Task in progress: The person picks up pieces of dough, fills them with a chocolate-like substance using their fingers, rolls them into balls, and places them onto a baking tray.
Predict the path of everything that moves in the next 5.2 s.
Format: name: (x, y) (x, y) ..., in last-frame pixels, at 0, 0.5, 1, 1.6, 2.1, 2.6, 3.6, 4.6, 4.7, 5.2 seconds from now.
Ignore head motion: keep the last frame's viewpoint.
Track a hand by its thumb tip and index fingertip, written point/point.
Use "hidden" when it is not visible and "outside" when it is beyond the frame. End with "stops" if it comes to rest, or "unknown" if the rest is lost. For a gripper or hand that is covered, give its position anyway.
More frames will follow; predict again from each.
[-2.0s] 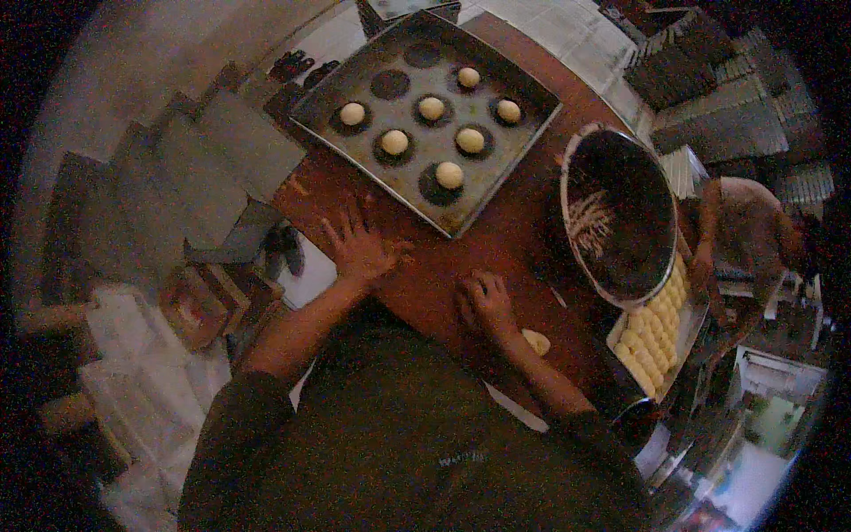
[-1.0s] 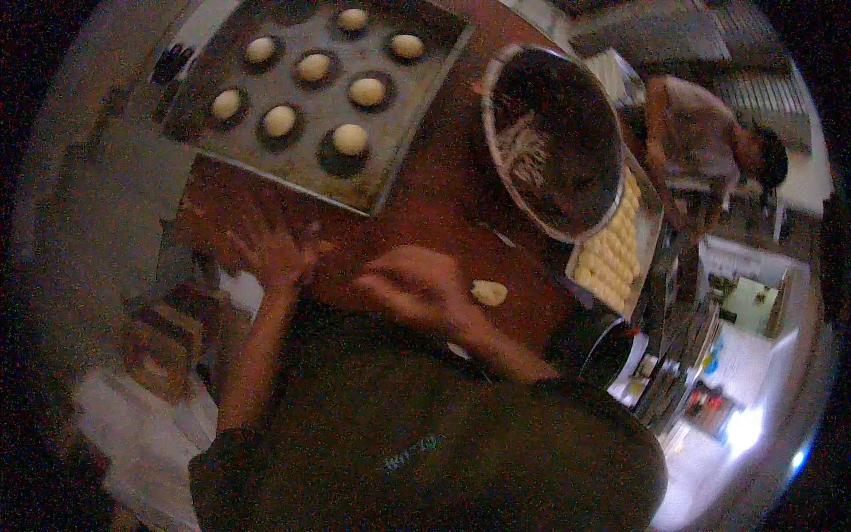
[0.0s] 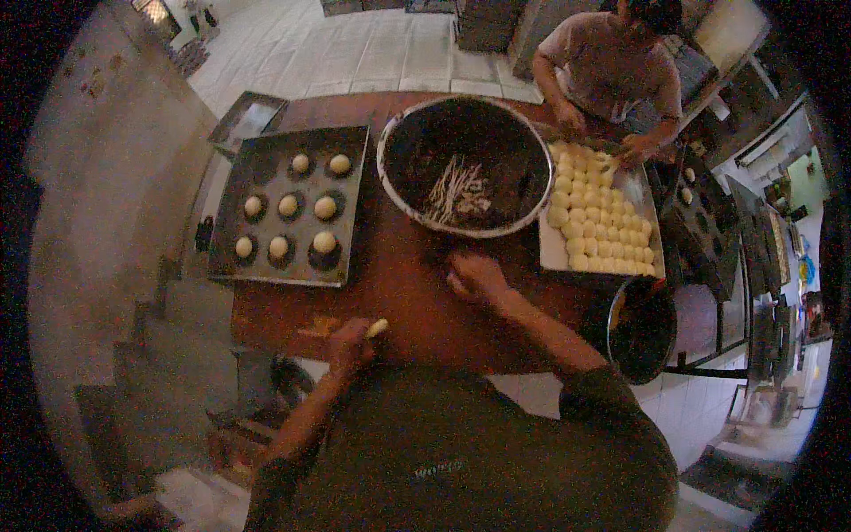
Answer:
round dough ball: (376, 329) (459, 289) (461, 297) (415, 283) (412, 284) (361, 271) (388, 314) (381, 282) (362, 292) (363, 305)
small metal spoon: (473, 233) (477, 207) (489, 229) (455, 269) (429, 285) (443, 287) (465, 290) stops
left hand: (375, 341)/(375, 311) (465, 293)/(457, 250) (468, 300)/(462, 268) (405, 296)/(415, 270) (379, 270)/(413, 268) (325, 261)/(366, 248) (381, 310)/(385, 285) (366, 301)/(373, 260) (370, 284)/(382, 257) (390, 319)/(378, 303)
right hand: (462, 267)/(455, 252) (483, 213)/(481, 208) (499, 219)/(487, 228) (473, 279)/(458, 271) (440, 310)/(430, 284) (457, 284)/(456, 260) (400, 326)/(386, 289) (388, 293)/(383, 277) (379, 301)/(377, 286) (359, 311)/(354, 283)

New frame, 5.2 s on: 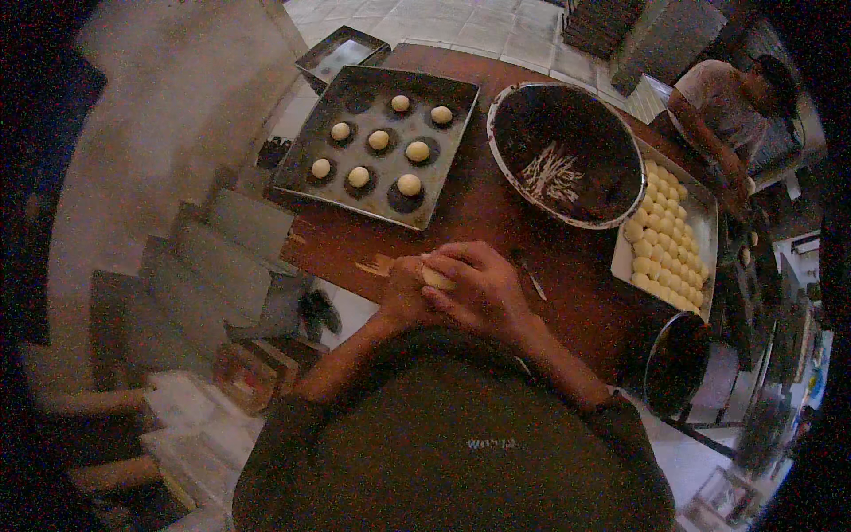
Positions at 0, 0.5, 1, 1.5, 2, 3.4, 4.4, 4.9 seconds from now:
round dough ball: (437, 275) (473, 273) hidden hidden hidden (347, 83) stops
round dough ball: hidden hidden hidden hidden hidden hidden (633, 202) (420, 270)
small metal spoon: (532, 278) (532, 278) (532, 278) (532, 278) (532, 278) (532, 278) (532, 278) (512, 260)
left hand: (457, 296)/(447, 274) (462, 272)/(457, 260) (385, 249)/(378, 243) (369, 247)/(339, 232) (367, 242)/(338, 227) (387, 257)/(343, 228) (373, 246)/(360, 230) (417, 275)/(419, 248)
right hand: (439, 284)/(442, 251) (483, 255)/(468, 254) (466, 300)/(474, 286) (452, 280)/(457, 264) (452, 281)/(451, 270) (326, 125)/(338, 102) (625, 205)/(631, 207) (510, 287)/(516, 266)

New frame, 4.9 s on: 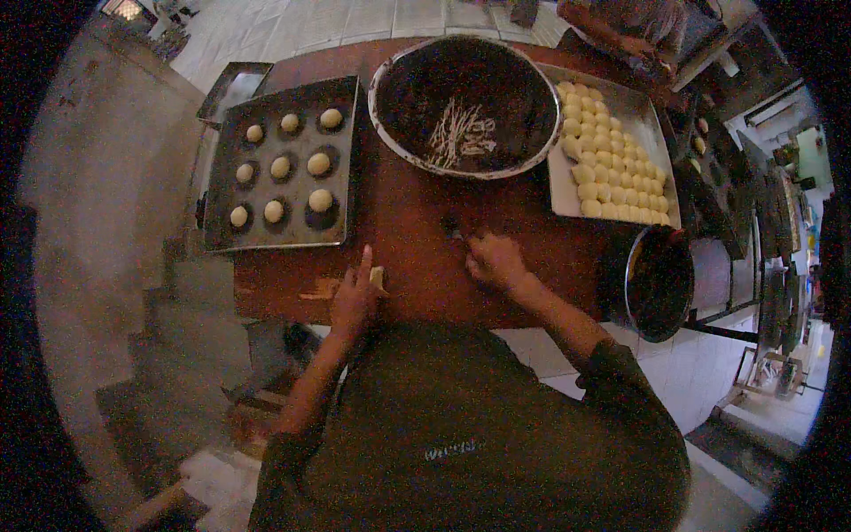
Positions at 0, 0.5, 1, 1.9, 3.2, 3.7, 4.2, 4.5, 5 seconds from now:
round dough ball: (376, 278) (441, 230) (456, 248) (457, 242) (350, 251) (394, 274) (395, 279) (385, 265) (387, 261)
small metal spoon: (460, 235) (457, 120) (479, 158) (452, 159) hidden (479, 220) stops
left hand: (376, 283)/(367, 258) (449, 239)/(430, 186) (465, 245)/(451, 203) (450, 255)/(449, 230) (302, 247)/(349, 223) (387, 284)/(391, 255) (356, 281)/(366, 252) (396, 275)/(387, 251) (398, 261)/(387, 241)
right hand: (471, 261)/(469, 239) (468, 131)/(465, 123) (485, 177)/(482, 173) (468, 162)/(461, 157) (451, 248)/(451, 198) (394, 276)/(382, 241) (412, 281)/(404, 269) (389, 282)/(374, 255) (411, 272)/(393, 246)

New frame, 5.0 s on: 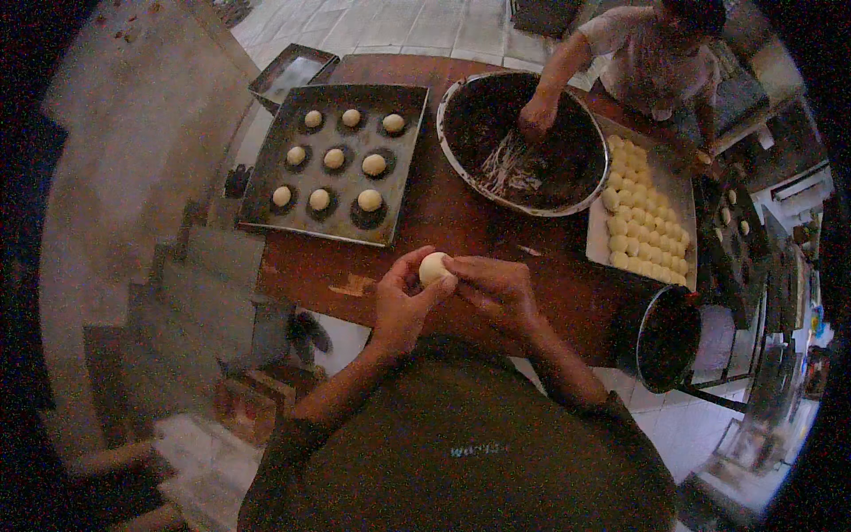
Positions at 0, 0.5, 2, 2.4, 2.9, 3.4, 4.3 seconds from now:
round dough ball: (436, 271) (414, 255) (534, 300) stops
left hand: (450, 274)/(440, 253) (449, 254)/(441, 262) (366, 274)/(356, 267) (370, 274)/(358, 268) (376, 264)/(367, 261) (325, 254)/(311, 241) (331, 291)/(311, 244)
right hand: (459, 286)/(449, 259) (456, 349)/(448, 312) (482, 306)/(489, 280) (473, 306)/(468, 299) (535, 251)/(564, 223) (442, 319)/(454, 286) (412, 286)/(439, 260)

